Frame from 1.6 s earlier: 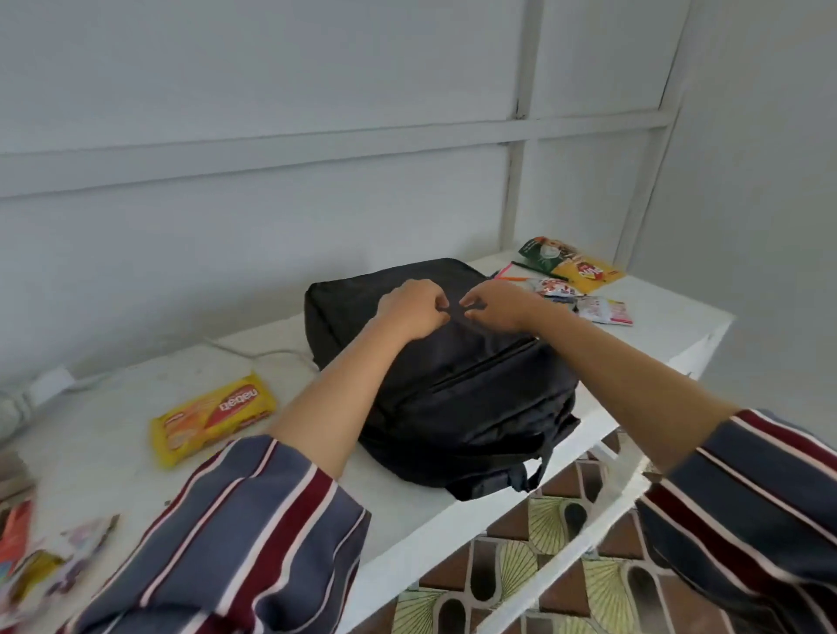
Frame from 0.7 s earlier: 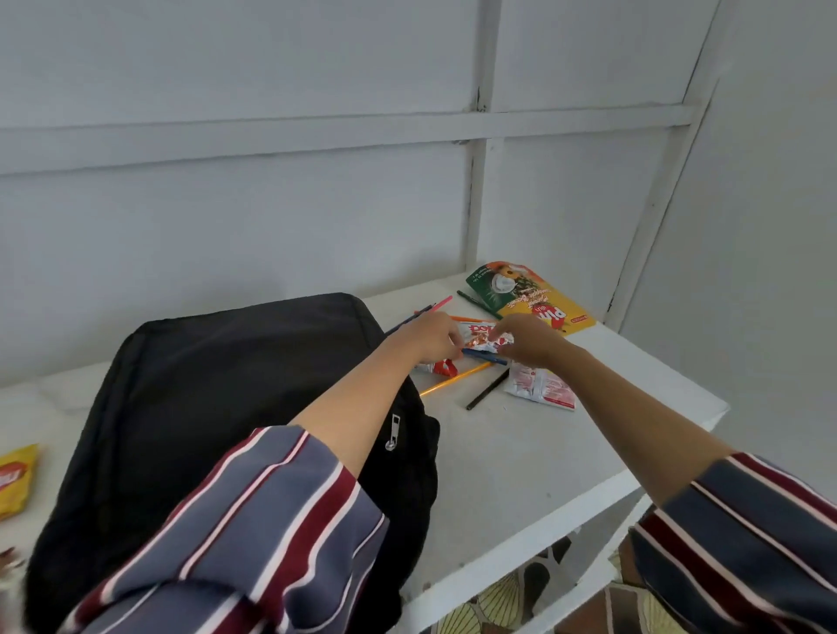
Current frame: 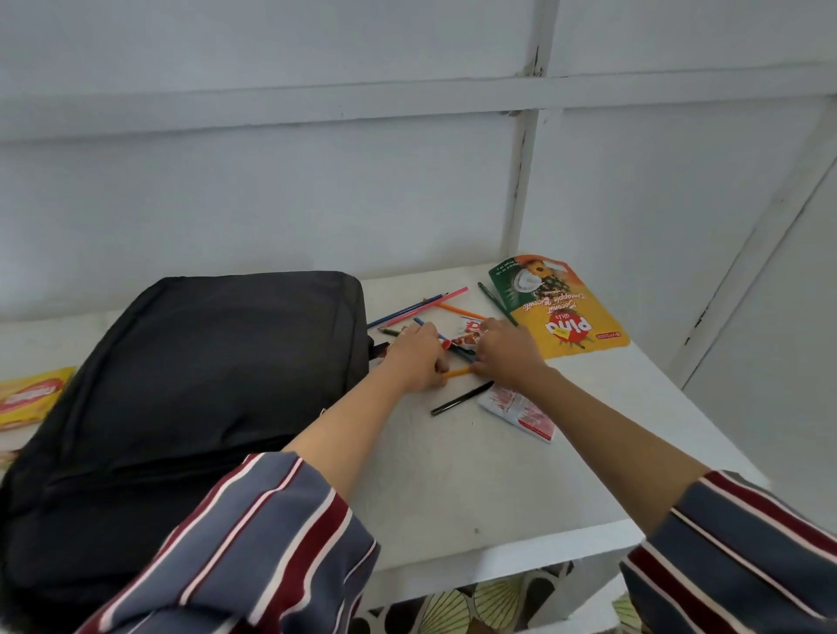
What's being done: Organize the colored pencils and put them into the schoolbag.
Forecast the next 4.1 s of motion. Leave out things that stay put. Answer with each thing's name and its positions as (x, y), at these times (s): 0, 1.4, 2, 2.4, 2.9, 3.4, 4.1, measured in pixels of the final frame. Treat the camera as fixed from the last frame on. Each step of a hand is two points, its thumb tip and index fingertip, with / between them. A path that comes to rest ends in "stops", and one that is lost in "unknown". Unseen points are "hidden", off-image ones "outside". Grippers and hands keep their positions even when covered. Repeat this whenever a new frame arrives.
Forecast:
yellow pencil: (456, 373) (467, 357) (404, 293) (244, 254) outside outside outside
blue pencil: (447, 341) (512, 354) (436, 288) (261, 254) outside outside outside
left hand: (449, 375)/(447, 368) (442, 365)/(451, 359) (403, 290)/(404, 279) (208, 249)/(225, 224) outside outside outside
right hand: (470, 357)/(482, 349) (525, 356)/(541, 356) (456, 318)/(455, 308) (283, 288)/(288, 277) outside outside outside

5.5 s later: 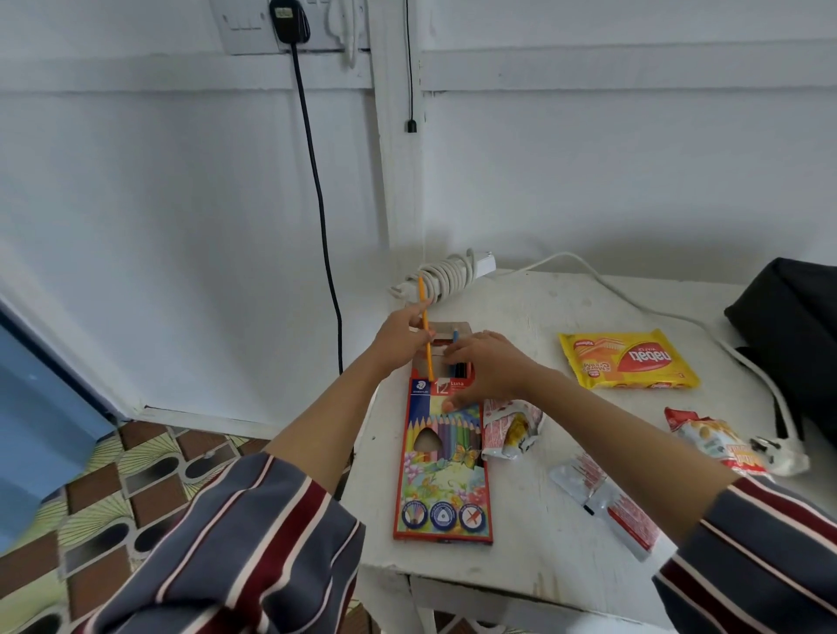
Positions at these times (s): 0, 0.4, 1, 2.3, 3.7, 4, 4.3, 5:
yellow pencil: (426, 329) (429, 318) (435, 329) (444, 349) (437, 367) (438, 369) (438, 369) hidden
left hand: (431, 332)/(430, 295) (431, 321)/(430, 290) (450, 340)/(445, 310) (451, 361)/(458, 340) (443, 365)/(439, 344) (452, 350)/(446, 343) (498, 287)/(501, 281) outside
right hand: (440, 400)/(437, 351) (441, 401)/(440, 344) (440, 404)/(448, 330) (440, 403)/(450, 333) (449, 398)/(449, 336) (449, 394)/(446, 340) (513, 309)/(507, 291) outside

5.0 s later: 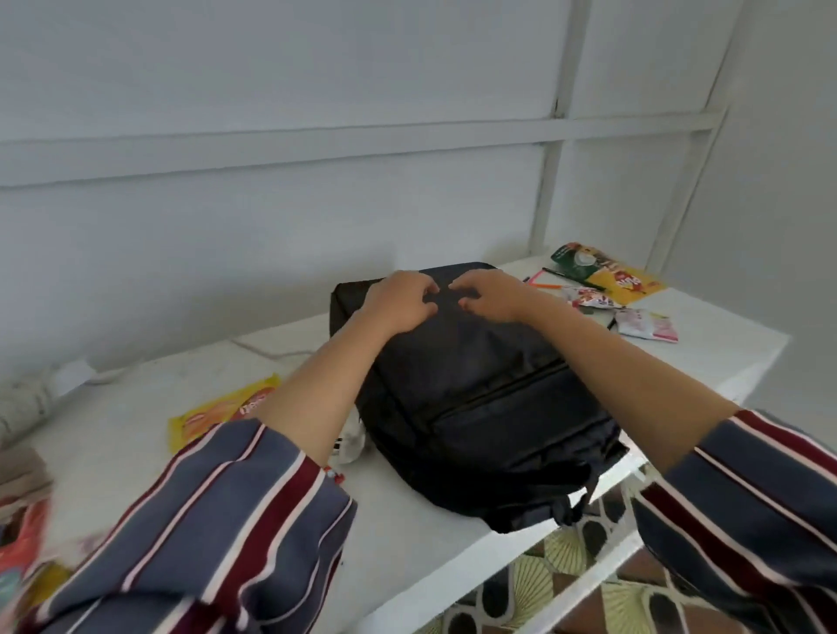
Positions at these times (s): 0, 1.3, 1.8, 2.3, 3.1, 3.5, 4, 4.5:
dark blue pencil: hidden (511, 292) (511, 292) (514, 281) (475, 192) (293, 286) (40, 462) outside
pink pencil: (534, 276) (534, 276) (534, 276) (537, 272) (518, 214) (377, 220) (107, 370) outside
left hand: (437, 303)/(438, 284) (525, 271)/(519, 269) (509, 286)/(512, 292) (511, 281)/(512, 279) (474, 193)/(476, 183) (292, 286)/(289, 255) (41, 477)/(45, 426) outside
right hand: (462, 300)/(450, 283) (551, 268)/(539, 266) (534, 278)/(525, 275) (537, 268)/(526, 266) (529, 230)/(514, 224) (384, 262)/(379, 261) (134, 417)/(102, 384) outside

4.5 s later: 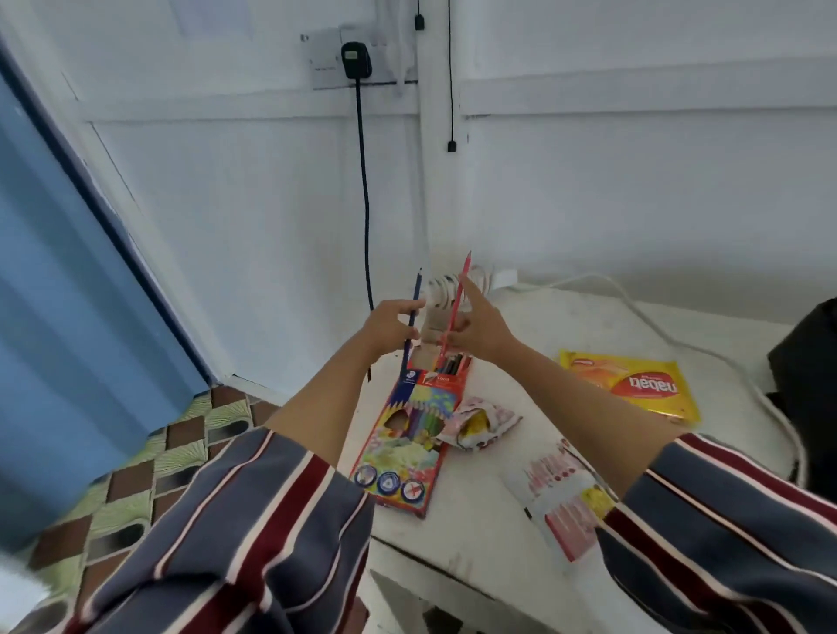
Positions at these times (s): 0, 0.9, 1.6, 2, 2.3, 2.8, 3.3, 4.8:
dark blue pencil: (412, 324) (424, 337) (414, 348) (418, 332) (421, 315) (424, 335) (422, 339) (431, 341)
pink pencil: (455, 309) (430, 347) (430, 367) hidden hidden hidden hidden hidden
left hand: (416, 338)/(422, 305) (428, 339)/(442, 313) (420, 347)/(432, 322) (419, 333)/(431, 305) (424, 318)/(427, 289) (432, 335)/(430, 309) (433, 343)/(428, 312) (431, 338)/(439, 316)
right hand: (438, 339)/(463, 274) (413, 395)/(429, 338) (408, 396)/(428, 340) (406, 394)/(427, 347) (407, 395)/(433, 343) (408, 398)/(436, 338) (409, 396)/(442, 339) (408, 396)/(444, 338)

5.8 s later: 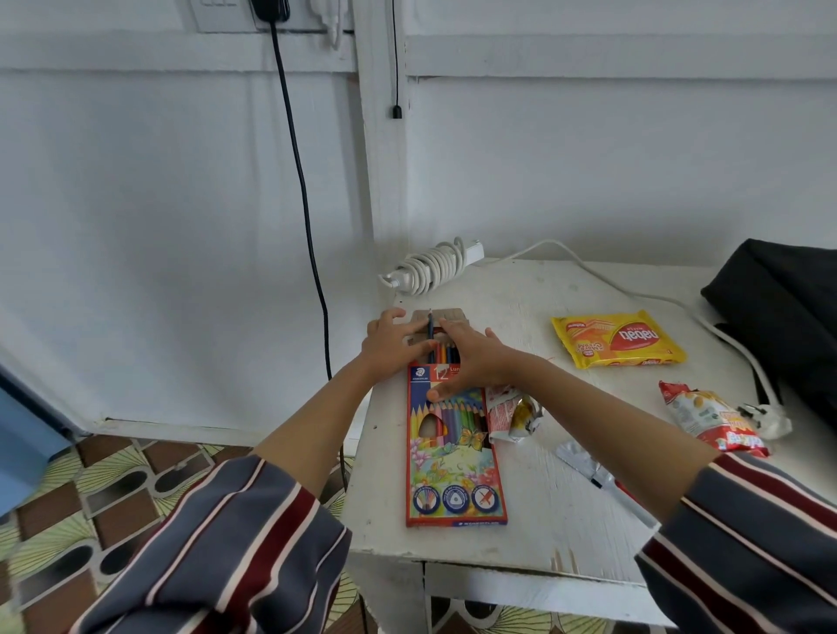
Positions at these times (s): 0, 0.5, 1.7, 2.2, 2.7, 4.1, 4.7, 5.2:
left hand: (432, 339)/(423, 315) (428, 334)/(433, 323) (441, 298)/(442, 297) (722, 297)/(716, 287) outside outside outside outside
right hand: (423, 391)/(437, 319) (424, 393)/(435, 319) (462, 347)/(461, 312) (716, 318)/(694, 290) outside outside outside outside

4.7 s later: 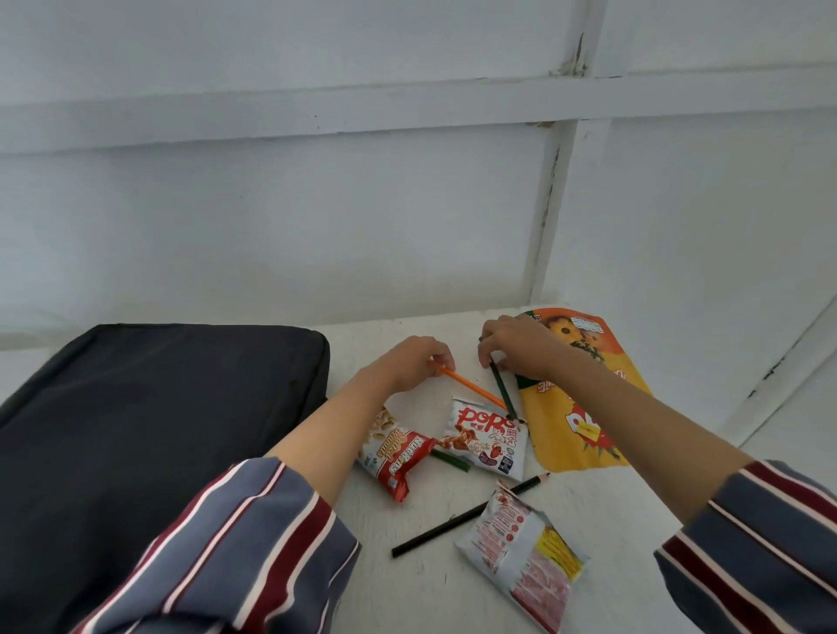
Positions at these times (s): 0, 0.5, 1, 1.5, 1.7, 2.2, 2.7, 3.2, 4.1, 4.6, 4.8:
orange pencil: (473, 387) (424, 319) (65, 392) outside outside outside outside outside outside stops
dark green pencil: (501, 386) (446, 320) (82, 380) outside outside outside outside outside outside outside outside
left hand: (438, 365)/(449, 367) (380, 308)/(395, 307) outside/(14, 385) outside outside outside outside outside outside outside outside
right hand: (490, 359)/(477, 358) (449, 311)/(441, 304) (105, 359)/(78, 352) outside outside outside outside outside outside outside outside

